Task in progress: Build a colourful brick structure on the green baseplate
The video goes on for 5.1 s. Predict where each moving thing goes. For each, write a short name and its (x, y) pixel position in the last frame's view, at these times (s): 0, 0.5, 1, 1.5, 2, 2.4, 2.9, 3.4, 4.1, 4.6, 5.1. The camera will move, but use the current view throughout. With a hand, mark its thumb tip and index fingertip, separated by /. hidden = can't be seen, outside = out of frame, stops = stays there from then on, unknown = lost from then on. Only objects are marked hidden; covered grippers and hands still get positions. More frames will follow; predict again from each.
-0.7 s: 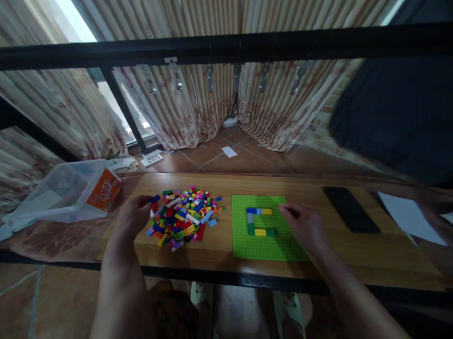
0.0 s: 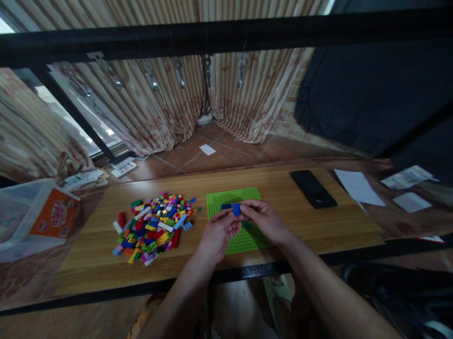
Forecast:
dark blue square brick: (236, 209) (254, 205) (244, 207) (244, 207) (244, 209) (244, 211) (244, 210) (245, 214) stops
left hand: (238, 213)/(237, 212) (231, 207)/(231, 206) (240, 213)/(243, 208) (242, 214)/(247, 211) (242, 216)/(245, 209) (241, 218)/(242, 205) (239, 217)/(241, 205) (214, 205)/(218, 197) (226, 218)/(232, 210) (221, 208)/(228, 202) (203, 209)/(211, 201)
right hand: (240, 206)/(235, 209) (252, 207)/(250, 208) (246, 209)/(243, 207) (246, 210)/(244, 207) (246, 208)/(245, 208) (245, 208)/(247, 209) (245, 207)/(247, 211) (245, 207)/(249, 214) (242, 214)/(252, 220) (247, 208)/(255, 212) (180, 223)/(187, 218)

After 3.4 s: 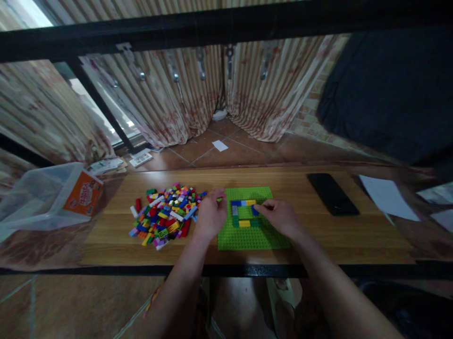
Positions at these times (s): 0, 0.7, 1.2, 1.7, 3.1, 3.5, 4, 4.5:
left hand: (225, 200)/(229, 193) (237, 213)/(243, 207) (233, 203)/(240, 198) (217, 201)/(225, 194) (211, 199)/(221, 193) (199, 198)/(210, 190) (178, 192)/(190, 183) (163, 193)/(170, 184)
right hand: (256, 205)/(260, 212) (252, 212)/(262, 219) (259, 206)/(266, 212) (192, 213)/(198, 210) (168, 210)/(166, 211) (139, 232)/(136, 231) (127, 240)/(124, 242) (187, 199)/(190, 192)

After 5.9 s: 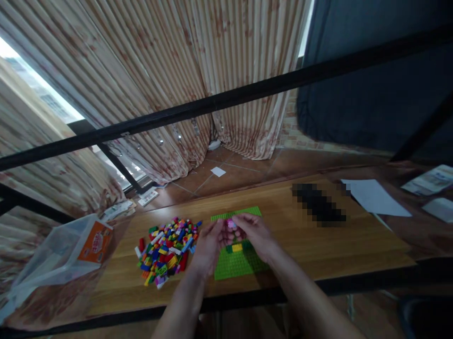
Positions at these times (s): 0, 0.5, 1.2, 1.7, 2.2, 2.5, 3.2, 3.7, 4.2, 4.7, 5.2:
small light blue brick: hidden (224, 229) (218, 225) (240, 216) (245, 215) (248, 218) (248, 236) stops
small pink brick: (231, 224) (223, 230) (214, 225) hidden hidden hidden hidden hidden hidden hidden hidden
left hand: (227, 219)/(232, 226) (224, 226)/(225, 228) (214, 223)/(216, 223) (191, 231)/(194, 234) (184, 237)/(189, 231) (181, 238)/(186, 230) (232, 239)/(239, 236) (246, 240)/(248, 237) (245, 241)/(249, 236) stops
right hand: (231, 217)/(231, 224) (222, 224)/(225, 233) (219, 222)/(220, 225) (240, 216)/(241, 214) (241, 219)/(244, 215) (247, 220)/(247, 217) (250, 240)/(246, 237) (253, 241)/(248, 238) (251, 238)/(249, 238) stops

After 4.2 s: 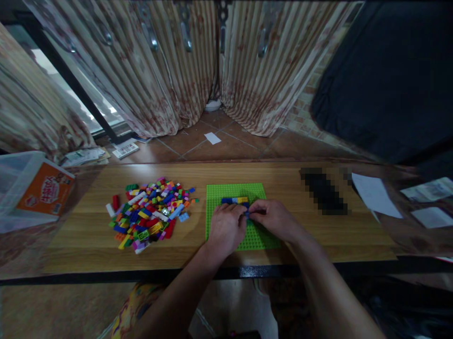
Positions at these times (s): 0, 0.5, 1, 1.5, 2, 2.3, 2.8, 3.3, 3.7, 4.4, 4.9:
left hand: (243, 218)/(247, 213) (243, 215)/(247, 212) (243, 216)/(247, 210) (244, 217)/(248, 211) (245, 216)/(248, 220) (245, 216)/(247, 222) (241, 210)/(247, 212) (222, 204)/(224, 197) (223, 207)/(225, 200) (223, 212)/(225, 199) (224, 208)/(227, 200)
right hand: (250, 216)/(247, 216) (252, 212)/(250, 215) (252, 214)/(248, 215) (252, 214)/(249, 215) (252, 214)/(250, 212) (253, 215)/(250, 208) (253, 207)/(251, 207) (245, 212)/(249, 211) (244, 213)/(249, 213) (246, 201)/(247, 194) (231, 210)/(235, 196)

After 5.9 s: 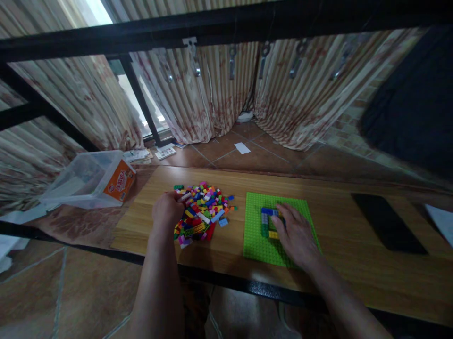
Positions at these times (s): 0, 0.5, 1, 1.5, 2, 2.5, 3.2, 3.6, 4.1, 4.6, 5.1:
long white brick: (187, 195) (189, 192) (268, 208) (276, 215) (274, 215) (273, 214) (280, 216) (280, 215) (278, 216) (274, 216) (274, 216)
left hand: (183, 203)/(183, 200) (188, 198)/(185, 198) (260, 210)/(264, 212) (265, 213)/(270, 209) (263, 214)/(266, 209) (264, 214)/(267, 209) (271, 224)/(272, 214) (270, 224)/(271, 215) (269, 224)/(269, 217) (266, 218)/(268, 210) (247, 207)/(251, 200)
right hand: (275, 218)/(275, 207) (306, 204)/(296, 201) (287, 213)/(279, 207) (284, 216)/(279, 218) (281, 216)/(277, 218) (281, 216)/(279, 217) (289, 215)/(285, 213) (289, 215)/(284, 214) (288, 215)/(283, 214) (293, 210)/(288, 210) (268, 238)/(268, 209)

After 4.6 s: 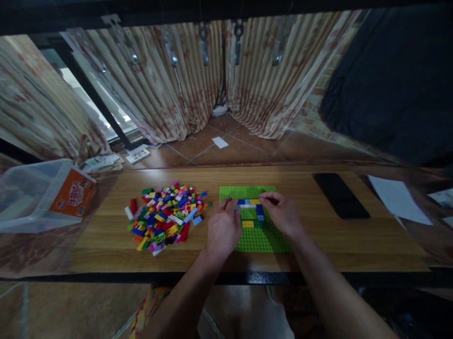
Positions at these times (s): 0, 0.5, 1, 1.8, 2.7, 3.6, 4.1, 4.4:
long white brick: (176, 219) (176, 219) (176, 219) (180, 219) (230, 210) (246, 217) stops
left hand: (237, 210)/(240, 202) (218, 202)/(222, 195) (204, 197)/(206, 190) (174, 222)/(182, 218) (227, 214)/(233, 217) (235, 216)/(241, 217) (239, 218)/(245, 219) (241, 218)/(244, 221)
right hand: (261, 198)/(258, 199) (242, 228)/(240, 201) (243, 226)/(240, 202) (242, 226)/(239, 205) (243, 215)/(240, 201) (253, 217)/(251, 218) stops

